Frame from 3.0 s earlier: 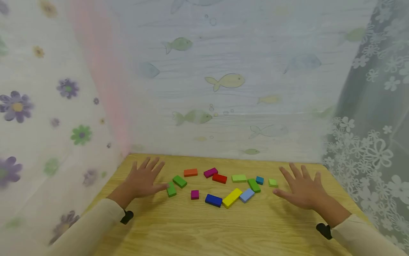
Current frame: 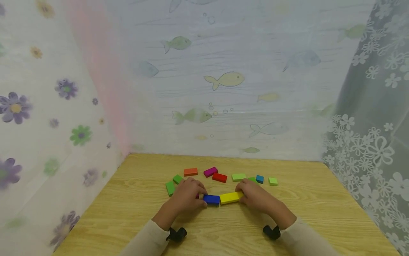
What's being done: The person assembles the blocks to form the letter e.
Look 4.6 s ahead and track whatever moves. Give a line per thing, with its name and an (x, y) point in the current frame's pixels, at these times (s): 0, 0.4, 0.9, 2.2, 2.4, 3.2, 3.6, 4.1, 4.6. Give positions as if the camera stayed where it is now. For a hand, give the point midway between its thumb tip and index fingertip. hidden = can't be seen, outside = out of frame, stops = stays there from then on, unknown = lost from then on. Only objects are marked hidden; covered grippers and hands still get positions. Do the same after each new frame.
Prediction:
dark blue block: (212, 200) (212, 202) (210, 206) (211, 211) stops
long yellow block: (231, 198) (232, 201) (233, 208) (233, 212) stops
left hand: (206, 200) (206, 203) (205, 208) (205, 212) stops
right hand: (236, 195) (237, 200) (238, 209) (238, 214) (238, 214) (237, 215) (237, 215) (237, 215) (240, 202)

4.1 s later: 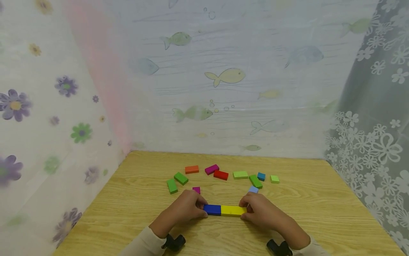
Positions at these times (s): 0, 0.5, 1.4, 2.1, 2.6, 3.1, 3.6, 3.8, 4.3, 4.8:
light blue block: (253, 191) (253, 191) (252, 193) (252, 193) (252, 195) (250, 198) (249, 200) stops
right hand: (238, 213) (242, 200) (253, 193) (252, 196) (252, 196) (250, 199) stops

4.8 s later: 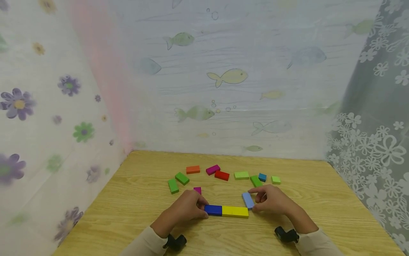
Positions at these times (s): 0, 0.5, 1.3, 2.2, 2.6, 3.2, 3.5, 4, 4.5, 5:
green block: (256, 181) (256, 181) (256, 181) (256, 181) (257, 183) (257, 182) (257, 183) (257, 180) (250, 179) (243, 182)
right hand: (248, 201) (247, 200) (247, 200) (258, 186) (259, 188) (258, 189) (260, 189) (260, 185) (253, 185) (246, 187)

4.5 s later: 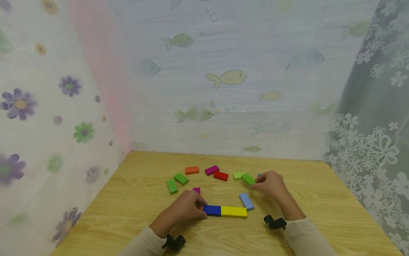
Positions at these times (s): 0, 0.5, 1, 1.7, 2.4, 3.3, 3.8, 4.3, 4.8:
green block: (249, 179) (242, 182) (237, 185) (234, 186) stops
right hand: (251, 185) (245, 187) (239, 188) (237, 190) stops

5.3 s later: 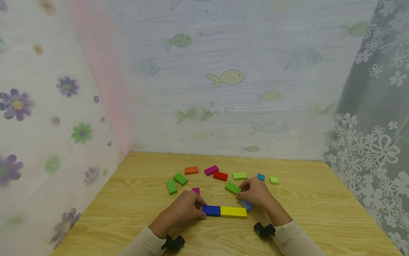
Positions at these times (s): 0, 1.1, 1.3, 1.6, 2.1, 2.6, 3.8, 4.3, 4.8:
lime green rectangular block: (240, 176) (240, 176) (240, 176) (240, 176) (240, 175) (240, 175) (238, 169) (230, 173) (226, 176)
right hand: (235, 192) (243, 173) (242, 174) (242, 174) (245, 175) (243, 175) (241, 172) (234, 175) (230, 177)

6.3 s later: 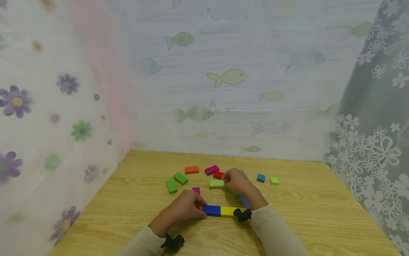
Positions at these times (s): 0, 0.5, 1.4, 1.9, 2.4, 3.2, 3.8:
right hand: (221, 183) (221, 185) (221, 185) (230, 182) (240, 188) (245, 200) (245, 200)

